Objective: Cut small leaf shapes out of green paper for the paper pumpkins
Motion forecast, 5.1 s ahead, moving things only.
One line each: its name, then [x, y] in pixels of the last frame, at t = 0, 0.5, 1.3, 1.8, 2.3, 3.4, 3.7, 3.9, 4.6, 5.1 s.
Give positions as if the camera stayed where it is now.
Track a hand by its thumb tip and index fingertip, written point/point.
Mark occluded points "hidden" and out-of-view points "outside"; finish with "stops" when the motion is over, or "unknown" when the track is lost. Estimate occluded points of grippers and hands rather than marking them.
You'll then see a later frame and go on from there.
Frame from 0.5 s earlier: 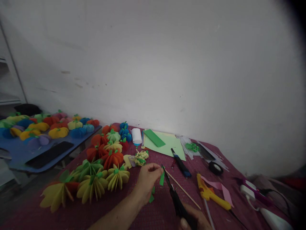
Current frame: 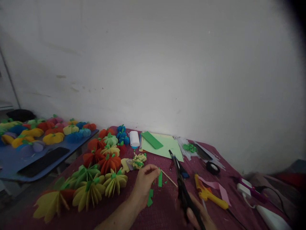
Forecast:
black-handled scissors: [182, 187] [175, 175] [179, 176] [178, 175] [168, 192] [164, 192] [164, 193] [164, 193] [165, 194] [166, 195]
small green paper piece: [160, 178] [163, 174] [162, 172] [163, 175] [154, 165] stops
left hand: [160, 170]/[158, 175] [163, 171]/[162, 173] [163, 171]/[162, 174] [169, 178]/[165, 182] [157, 167]/[153, 170] [159, 168]/[155, 171] [159, 168]/[156, 171] [158, 168]/[155, 171] [158, 168]/[155, 172] [159, 168]/[156, 173]
right hand: [184, 208]/[178, 193] [162, 182]/[171, 170] [166, 181]/[174, 171] [167, 179]/[173, 168] [165, 210]/[160, 191] [160, 209]/[156, 198] [160, 209]/[157, 193] [160, 207]/[156, 192] [159, 208]/[157, 200] [161, 211]/[159, 201]

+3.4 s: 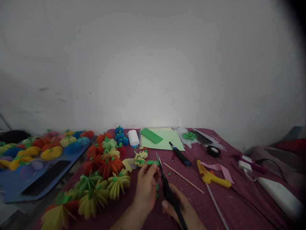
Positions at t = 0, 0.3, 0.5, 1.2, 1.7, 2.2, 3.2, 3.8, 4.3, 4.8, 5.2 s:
black-handled scissors: [166, 186] [166, 186] [166, 186] [168, 188] [168, 188] [169, 188] [179, 191] [185, 191] [185, 191] [175, 173] [173, 168]
small green paper piece: [152, 163] [152, 163] [152, 163] [152, 163] [153, 163] [153, 163] [155, 164] [159, 167] [160, 167] [159, 163] [163, 166]
left hand: [157, 164]/[154, 167] [157, 164]/[155, 167] [157, 164]/[154, 167] [157, 164]/[155, 168] [157, 164]/[156, 169] [159, 165]/[157, 171] [161, 167]/[160, 172] [163, 169]/[162, 175] [164, 168]/[163, 173] [161, 165]/[161, 168] [163, 168]/[167, 171]
right hand: [163, 203]/[160, 192] [163, 203]/[159, 188] [163, 201]/[159, 187] [163, 202]/[161, 194] [165, 204]/[163, 194] [169, 207]/[163, 192] [176, 207]/[171, 192] [183, 207]/[175, 189] [181, 206]/[175, 194] [182, 182]/[178, 175] [178, 175]/[175, 173]

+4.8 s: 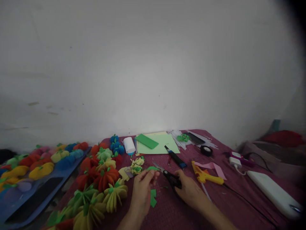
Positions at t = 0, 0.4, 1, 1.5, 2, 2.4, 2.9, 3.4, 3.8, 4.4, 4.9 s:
black-handled scissors: [169, 176] [168, 171] [168, 168] stops
small green paper piece: [154, 169] [158, 171] [159, 174] [161, 176] [166, 179] [167, 180] [165, 178] [165, 178] stops
left hand: [155, 170]/[156, 173] [158, 173]/[162, 175] [162, 176]/[166, 181] [164, 178]/[168, 181] [165, 182]/[166, 174] [167, 184]/[167, 178] [165, 181]/[165, 185] [164, 181]/[165, 187] stops
right hand: [178, 185]/[175, 178] [174, 178]/[172, 176] [170, 179]/[164, 175] [170, 179]/[165, 178] [170, 180]/[170, 188] [170, 178]/[169, 187] [172, 180]/[167, 174] [171, 184]/[166, 175] [172, 185]/[166, 179] stops

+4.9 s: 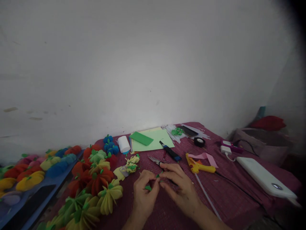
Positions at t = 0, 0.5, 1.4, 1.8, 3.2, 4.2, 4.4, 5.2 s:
left hand: [157, 179]/[158, 184] [159, 177]/[160, 182] [161, 176]/[162, 180] [158, 174]/[159, 181] [160, 174]/[162, 172] [160, 175]/[162, 173] stops
right hand: [164, 181]/[160, 175] [163, 178]/[162, 171] [164, 177]/[166, 168] [164, 175]/[167, 169] [166, 180]/[165, 188] stops

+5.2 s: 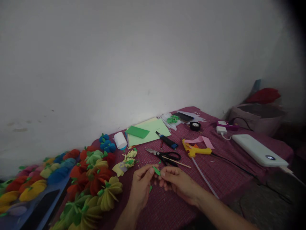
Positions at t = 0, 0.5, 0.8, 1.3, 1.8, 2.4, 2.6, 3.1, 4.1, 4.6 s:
small green paper piece: [157, 171] [157, 172] [157, 174] [157, 173] [157, 173] [161, 161] [160, 170] [159, 174] stops
left hand: [155, 169]/[158, 167] [155, 169]/[157, 171] [154, 169]/[156, 170] [155, 166]/[156, 173] [155, 165]/[154, 174] [137, 159]/[139, 158] [142, 163]/[143, 165] [142, 182]/[143, 175] [137, 181]/[141, 181] [136, 182]/[141, 182]
right hand: [160, 174]/[161, 180] [160, 175]/[161, 182] [161, 172]/[160, 179] [158, 172]/[158, 180] [158, 181]/[158, 182] [165, 166]/[165, 173] [164, 173]/[167, 180] [173, 167]/[173, 173] [149, 190]/[148, 189] [149, 191]/[144, 193]

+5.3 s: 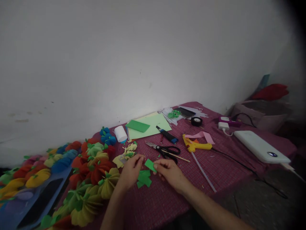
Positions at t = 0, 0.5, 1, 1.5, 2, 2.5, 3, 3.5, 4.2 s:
small green paper rectangle: [151, 165] [156, 163] [157, 165] [159, 165] [158, 165] [159, 165] [155, 163] [156, 162] [159, 163]
left hand: [142, 158]/[146, 161] [153, 162]/[151, 164] [153, 165]/[153, 166] [156, 165]/[155, 168] [154, 166]/[153, 167] [158, 168]/[158, 158] [156, 163]/[157, 161] [159, 163]/[159, 161] [155, 164]/[156, 163]
right hand: [154, 165]/[151, 171] [157, 164]/[157, 164] [161, 164]/[158, 163] [162, 163]/[161, 163] [162, 165]/[161, 165] [168, 159]/[165, 160] [165, 163]/[158, 160] [159, 164]/[159, 167] [160, 164]/[159, 164]

